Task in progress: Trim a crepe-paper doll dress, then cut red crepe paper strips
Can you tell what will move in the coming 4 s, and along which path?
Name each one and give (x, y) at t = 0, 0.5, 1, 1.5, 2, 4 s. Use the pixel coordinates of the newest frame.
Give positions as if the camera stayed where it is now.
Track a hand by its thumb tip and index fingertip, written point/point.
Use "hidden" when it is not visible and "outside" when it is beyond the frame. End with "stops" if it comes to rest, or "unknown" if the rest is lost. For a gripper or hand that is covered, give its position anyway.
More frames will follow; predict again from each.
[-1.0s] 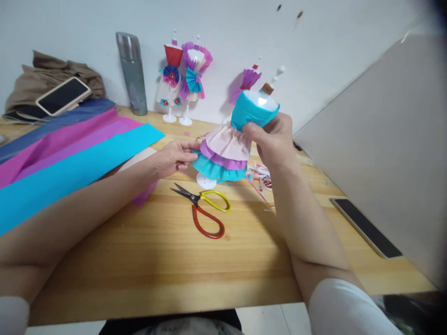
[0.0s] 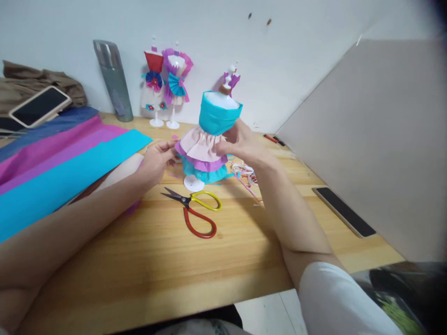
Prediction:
long turquoise crepe paper: (70, 179) (70, 179) (70, 179) (70, 179) (70, 179) outside
left hand: (184, 150)/(181, 150) (176, 141)/(179, 145) unknown
right hand: (213, 146)/(203, 115) (207, 142)/(207, 119) (211, 142)/(205, 123) (208, 149)/(205, 129) (208, 151)/(205, 134) (216, 260)/(222, 250)

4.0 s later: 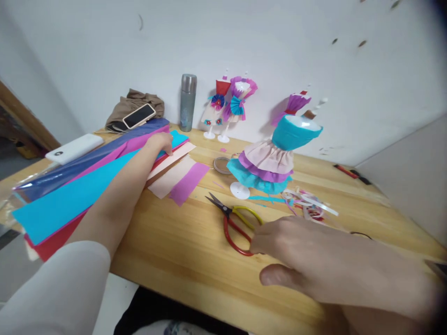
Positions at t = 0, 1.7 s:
folded red crepe paper: (61, 238) (143, 147)
long turquoise crepe paper: (91, 186) (64, 196)
long magenta crepe paper: (108, 156) (77, 214)
left hand: (172, 156)/(171, 148) (146, 118)/(139, 119)
right hand: (254, 276)/(262, 270) (159, 143)/(163, 141)

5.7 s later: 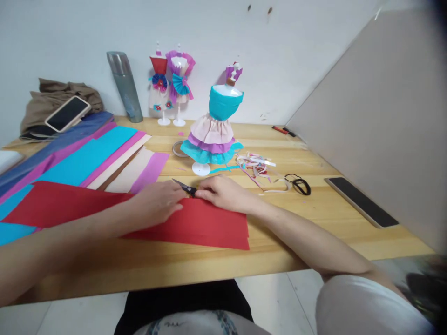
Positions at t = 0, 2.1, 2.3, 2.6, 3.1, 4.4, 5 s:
doll form in teal, pink and purple tiered dress: (215, 128) (205, 119) (205, 119) (205, 118) (200, 117) stops
thin white tape roll: (181, 149) (168, 141) (161, 127) (156, 111) (132, 60) (184, 71) (204, 116)
left hand: (183, 203)/(184, 205) (170, 147)/(171, 148) (160, 137)/(162, 139) (152, 123)/(153, 122) (135, 82)/(135, 88) (183, 106)/(185, 118) (199, 142)/(186, 147)
right hand: (196, 194)/(200, 202) (192, 155)/(195, 157) (192, 155)/(195, 157) (192, 155)/(197, 161) (175, 170)/(180, 176) (215, 111)/(225, 126) (216, 125)/(232, 121)

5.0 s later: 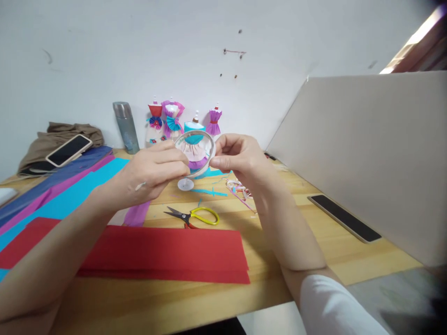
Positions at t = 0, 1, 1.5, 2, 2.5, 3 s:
doll form in teal, pink and purple tiered dress: (193, 149) (193, 149) (192, 146) (179, 142) (167, 136) (169, 136)
thin white tape roll: (193, 154) (225, 199) (213, 202) (192, 201) (169, 194) (160, 195)
left hand: (190, 175)/(181, 178) (165, 195)/(165, 188) (188, 182)/(186, 179) (180, 174)/(177, 168) (170, 168)/(166, 165) (170, 170)/(168, 167)
right hand: (202, 164)/(215, 158) (233, 206)/(242, 205) (231, 206)/(226, 209) (208, 209)/(201, 211) (180, 196)/(172, 202) (189, 191)/(179, 189)

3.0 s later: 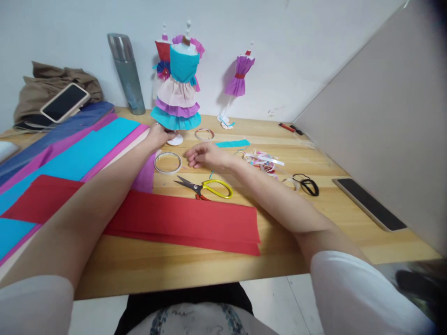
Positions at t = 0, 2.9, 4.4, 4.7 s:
doll form in teal, pink and purple tiered dress: (179, 91) hidden (192, 103) (192, 105)
thin white tape roll: (168, 163) (186, 161) (204, 160) (204, 160)
narrow teal paper trimming: (227, 164) (227, 164) (257, 171) (252, 173)
right hand: (199, 160)/(188, 158) (205, 164)/(193, 168) (247, 151)/(235, 152) (233, 168)/(232, 176)

